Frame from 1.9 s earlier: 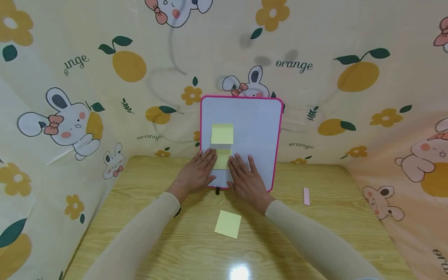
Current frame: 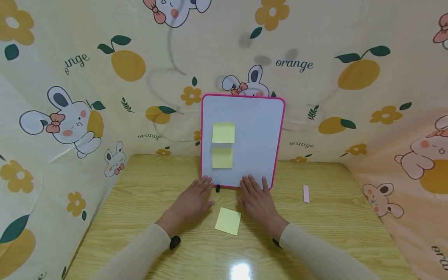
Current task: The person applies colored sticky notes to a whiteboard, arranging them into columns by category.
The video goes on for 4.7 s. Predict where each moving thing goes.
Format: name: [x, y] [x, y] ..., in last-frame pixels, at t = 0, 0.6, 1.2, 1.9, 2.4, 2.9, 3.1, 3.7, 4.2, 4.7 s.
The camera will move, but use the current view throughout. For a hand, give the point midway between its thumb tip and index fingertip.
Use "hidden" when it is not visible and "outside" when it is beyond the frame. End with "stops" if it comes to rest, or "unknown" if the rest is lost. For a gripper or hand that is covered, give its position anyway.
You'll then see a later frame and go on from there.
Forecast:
yellow square sticky note pad: [228, 221] [229, 221] [223, 219] [218, 215] [226, 213] stops
left hand: [217, 193] [231, 235] [226, 234] [218, 232] stops
right hand: [244, 190] [244, 222] [236, 222] [226, 218] [233, 219] [278, 201] [296, 198] [305, 199] [305, 201] [296, 206]

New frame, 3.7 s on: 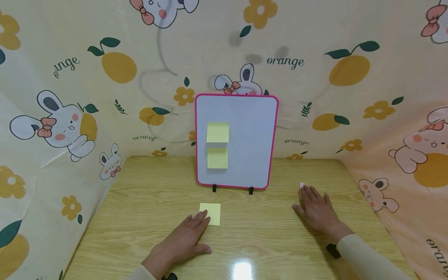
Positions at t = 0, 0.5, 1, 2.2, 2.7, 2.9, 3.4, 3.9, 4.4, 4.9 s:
narrow pink sticky note pad: [302, 185] [302, 186] [293, 191] [241, 206] [240, 213] stops
left hand: [214, 233] [216, 229] [218, 228] [222, 227] [238, 220] stops
right hand: [301, 196] [301, 198] [292, 204] [242, 222] [250, 220] [249, 220] [245, 222] [245, 221] [245, 221] [246, 217]

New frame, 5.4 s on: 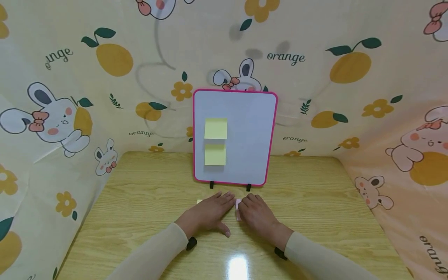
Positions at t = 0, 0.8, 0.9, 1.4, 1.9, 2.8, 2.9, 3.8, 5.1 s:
pink sticky note strip: [238, 204] [238, 203] [238, 202] [238, 196] [239, 193] [250, 134] [250, 131] [248, 127] [248, 130]
left hand: [237, 217] [242, 231] stops
right hand: [247, 210] [246, 207] [247, 203] [248, 191] [248, 186] [258, 136] [258, 133] [256, 127] [252, 141]

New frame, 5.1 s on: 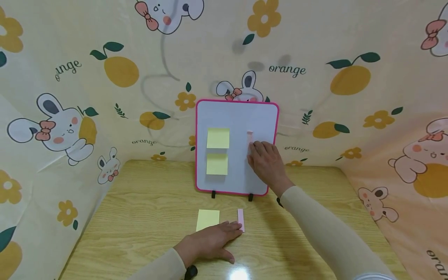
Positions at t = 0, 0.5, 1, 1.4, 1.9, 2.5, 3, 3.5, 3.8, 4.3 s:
left hand: [243, 245] [245, 237] [246, 157] [248, 147] unknown

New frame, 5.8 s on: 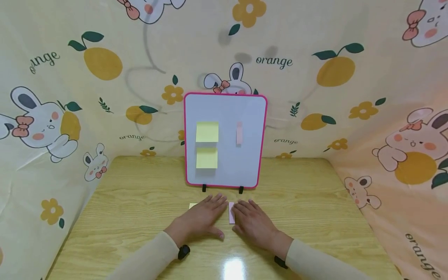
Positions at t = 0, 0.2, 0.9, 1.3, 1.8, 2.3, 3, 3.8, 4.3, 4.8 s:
right hand: [237, 217] [237, 220] [236, 226] [236, 228] [236, 224] [236, 224] [236, 223] [239, 220] stops

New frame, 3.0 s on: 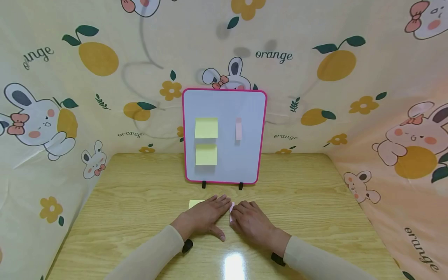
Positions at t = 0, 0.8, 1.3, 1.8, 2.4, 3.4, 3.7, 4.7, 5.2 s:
pink sticky note strip: [232, 207] [233, 207] [232, 207] [232, 207] [232, 206] [232, 199] [232, 197] [234, 185] [239, 156]
right hand: [236, 219] [239, 217] [240, 215] [240, 214] [239, 212] [241, 192] [241, 190] [243, 181] [246, 158]

